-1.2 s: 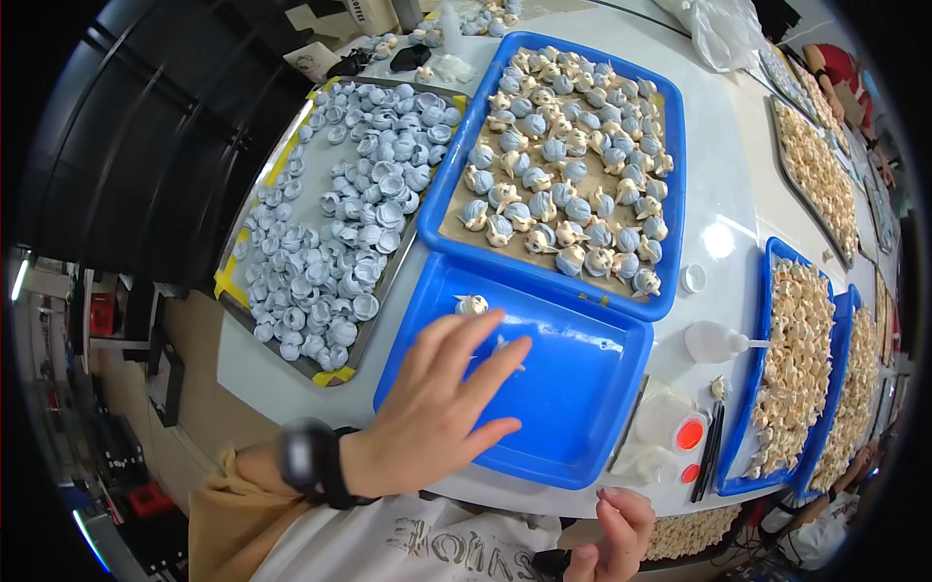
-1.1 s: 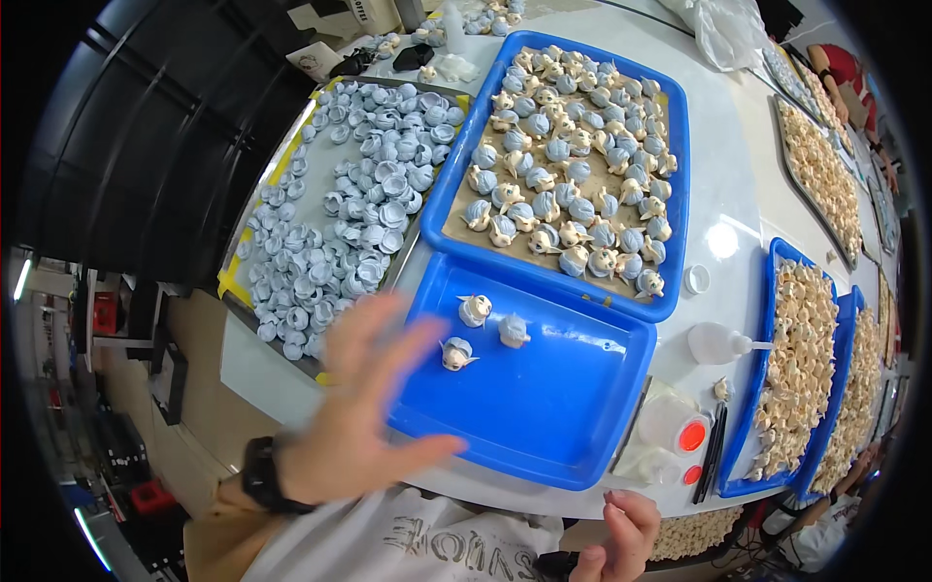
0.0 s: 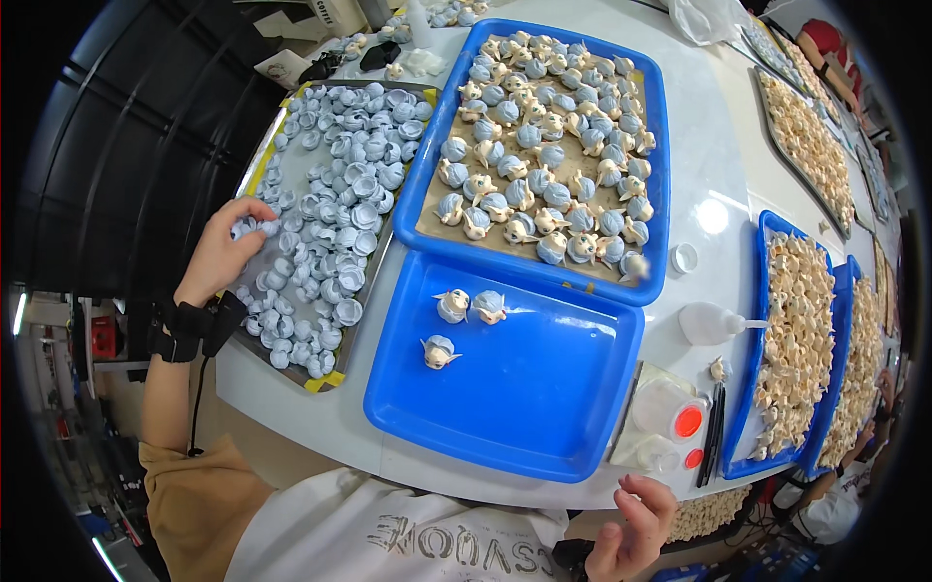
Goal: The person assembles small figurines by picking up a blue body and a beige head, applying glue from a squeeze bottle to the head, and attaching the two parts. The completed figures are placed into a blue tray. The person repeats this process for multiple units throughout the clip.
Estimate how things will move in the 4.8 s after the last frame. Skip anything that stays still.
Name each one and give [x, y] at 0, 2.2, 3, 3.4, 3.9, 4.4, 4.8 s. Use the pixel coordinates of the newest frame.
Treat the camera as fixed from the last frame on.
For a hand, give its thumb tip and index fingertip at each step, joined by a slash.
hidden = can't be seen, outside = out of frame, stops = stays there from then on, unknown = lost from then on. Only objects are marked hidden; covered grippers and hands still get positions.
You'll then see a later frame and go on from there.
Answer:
handful of light blue shell pieces: [253, 227] [508, 451] [514, 489] [518, 494] [523, 484] [518, 471] [518, 465]
beige figurine head: hidden hidden hidden [692, 519] [586, 507] [676, 488] [673, 483]
left hand: [259, 239]/[266, 223] [516, 414]/[555, 439] [520, 493]/[521, 494] [526, 518]/[550, 496] [533, 505]/[563, 485] [526, 494]/[556, 468] [521, 489]/[542, 456]
right hand: [612, 520]/[626, 491] [531, 510]/[577, 484] [780, 476]/[793, 468] [671, 525]/[717, 511] [568, 517]/[612, 472] [661, 496]/[692, 476] [660, 491]/[688, 469]

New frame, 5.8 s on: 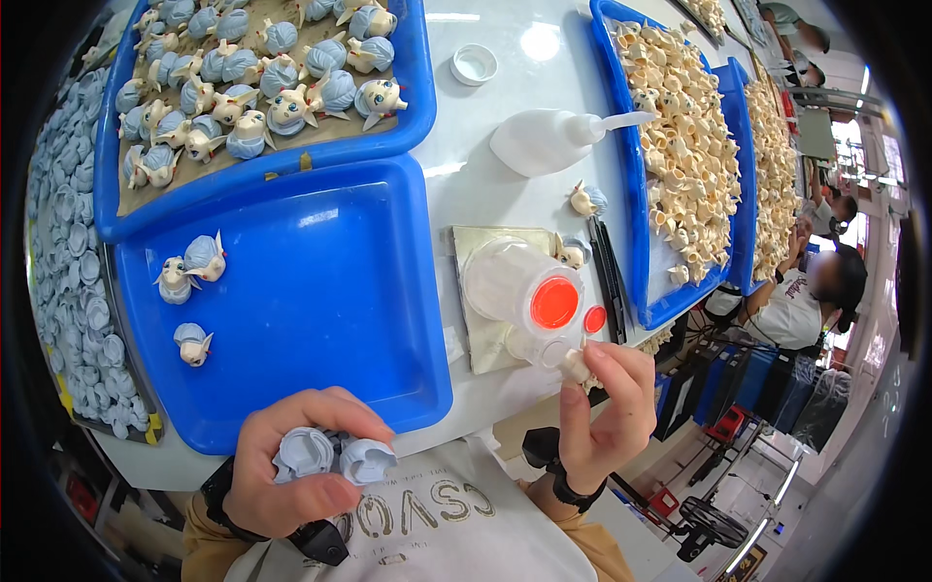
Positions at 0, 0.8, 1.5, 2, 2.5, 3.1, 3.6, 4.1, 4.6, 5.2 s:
handful of light blue shell pieces: [332, 457] [354, 464] [343, 481] [273, 490] [367, 480] [342, 491] [330, 466] [318, 488] [323, 497] [345, 484]
beige figurine head: [577, 367] [474, 506] [384, 492] [310, 390] stops
beige figurine head: [679, 274] [679, 274] [679, 274] [679, 274] [694, 324] [601, 407] [566, 364] [557, 361] [572, 370] [576, 436]
left hand: [348, 488]/[371, 431] [387, 498]/[407, 444] [365, 484]/[387, 469] [199, 474]/[286, 506] [368, 485]/[424, 452] [367, 536]/[373, 466] [319, 494]/[359, 430] [282, 491]/[351, 455] [306, 528]/[360, 476] [355, 516]/[388, 458]
right hand: [565, 382]/[588, 350] [462, 510]/[485, 489] [376, 498]/[392, 436] [700, 354]/[713, 322] [684, 333]/[710, 317] [568, 430]/[613, 401] [557, 380]/[580, 358] [563, 378]/[566, 348] [561, 386]/[589, 368] [551, 438]/[590, 442]

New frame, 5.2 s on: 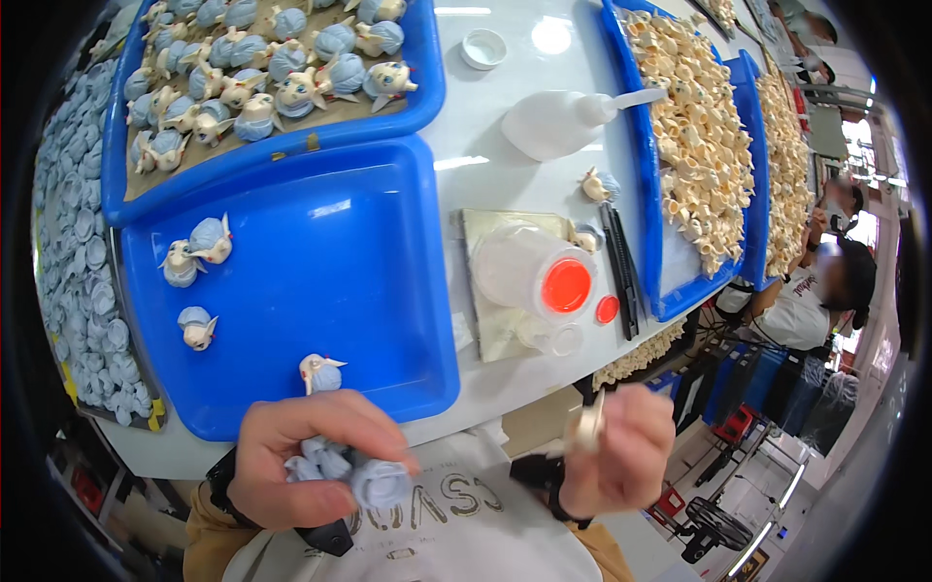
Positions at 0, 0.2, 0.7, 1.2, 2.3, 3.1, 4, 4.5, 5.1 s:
handful of light blue shell pieces: [347, 471] [363, 473] [344, 473] [141, 440] [349, 461] [358, 477] [351, 461] [361, 470] [319, 447]
beige figurine head: [587, 428] [477, 516] [419, 483] hidden [352, 361] stops
beige figurine head: hidden hidden hidden hidden [710, 256] [420, 496] [416, 474] [471, 508] [587, 354]
left hand: [355, 505]/[392, 445] [379, 505]/[410, 447] [388, 504]/[402, 450] [114, 461]/[116, 380] [388, 504]/[398, 426] [399, 535]/[411, 430] [379, 476]/[395, 436] [392, 499]/[405, 443] [289, 475]/[340, 408]
right hand: [561, 429]/[601, 434] [468, 524]/[505, 528] [397, 491]/[420, 474] [363, 408]/[352, 354] [703, 256]/[708, 241] [430, 493]/[434, 501] [390, 499]/[408, 478] [451, 528]/[474, 510] [566, 367]/[604, 345]

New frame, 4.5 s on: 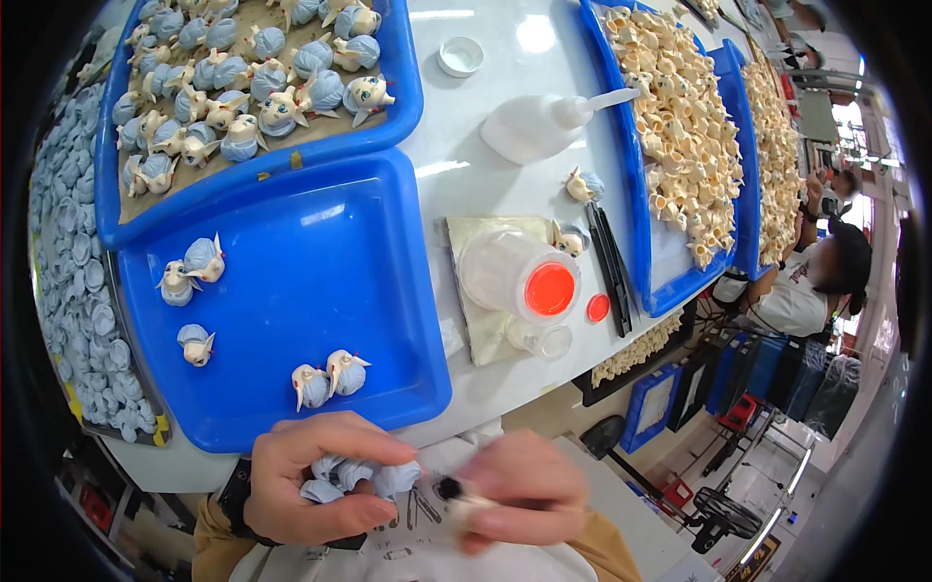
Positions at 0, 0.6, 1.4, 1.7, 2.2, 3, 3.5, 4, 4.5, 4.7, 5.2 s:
handful of light blue shell pieces: [357, 477] [313, 457] [307, 452] [315, 454] [334, 462] [347, 480] [144, 480] [273, 462] [346, 455] [346, 457] [383, 501]
beige figurine head: [466, 511] [577, 354] [562, 350] [571, 355] [576, 359] [417, 485] [344, 371] [354, 391] stops
beige figurine head: hidden hidden hidden hidden hidden hidden hidden hidden [545, 492] [456, 504] [489, 516]
left hand: [388, 504]/[397, 449] [285, 484]/[333, 417] [297, 490]/[326, 412] [312, 488]/[335, 417] [345, 492]/[348, 427] [404, 513]/[406, 461] [118, 457]/[137, 450] [217, 432]/[280, 421] [347, 472]/[387, 439] [361, 489]/[399, 428] [422, 526]/[450, 478]
right hand: [448, 531]/[467, 512] [558, 368]/[594, 345] [549, 364]/[564, 334] [552, 367]/[585, 352] [561, 370]/[591, 351] [392, 514]/[416, 487] [378, 418]/[350, 363] [703, 269]/[722, 255] [561, 513]/[569, 486] [468, 547]/[467, 517] [463, 547]/[486, 506]

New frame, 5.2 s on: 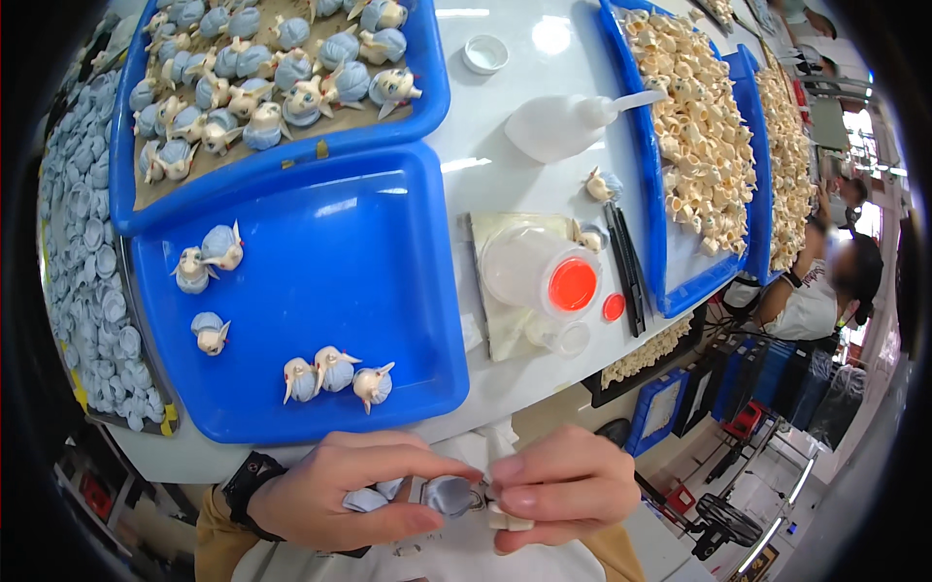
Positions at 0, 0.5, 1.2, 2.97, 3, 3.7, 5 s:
handful of light blue shell pieces: [400, 495] [377, 472] [322, 437] [385, 476] [382, 476] [340, 476] [363, 471]
beige figurine head: [508, 509] [443, 501] [589, 352] [492, 505] [483, 504] [429, 484] [336, 380]
left hand: [439, 520]/[469, 472] [409, 512]/[418, 445] [266, 440]/[342, 399] [429, 526]/[432, 465] [429, 526]/[431, 465] [394, 504]/[379, 475] [396, 490]/[422, 442]
right hand: [480, 541]/[507, 499] [455, 506]/[459, 486] [572, 367]/[606, 336] [477, 496]/[502, 481] [469, 498]/[487, 485] [415, 484]/[423, 442] [703, 345]/[729, 325]

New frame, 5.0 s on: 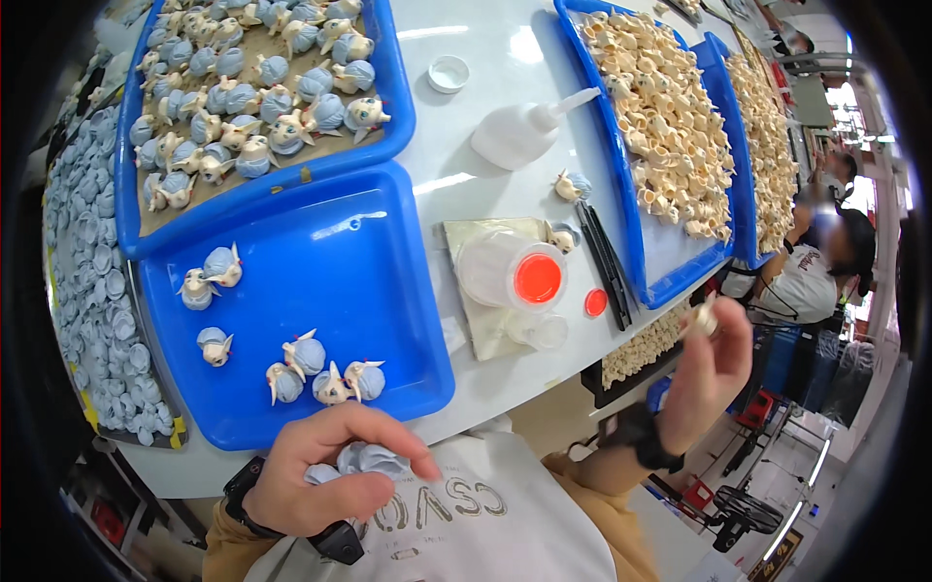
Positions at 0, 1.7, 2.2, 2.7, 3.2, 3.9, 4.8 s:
handful of light blue shell pieces: [357, 464] [354, 445] [371, 445] [340, 446] [182, 429] [331, 435] [361, 452]
beige figurine head: [703, 319] [568, 343] [531, 462] [418, 451] [399, 412] hidden hidden
beige figurine head: hidden hidden hidden hidden hidden [692, 226] [582, 356]
left hand: [388, 481]/[412, 437] [379, 488]/[390, 424] [414, 481]/[410, 426] [402, 474]/[400, 426] [157, 435]/[172, 381] [329, 465]/[357, 360] [330, 446]/[387, 417]
right hand: [687, 330]/[712, 308] [557, 358]/[584, 332] [498, 481]/[545, 448] [405, 477]/[420, 426] [403, 431]/[400, 373] [689, 242]/[695, 210] [545, 377]/[594, 336]

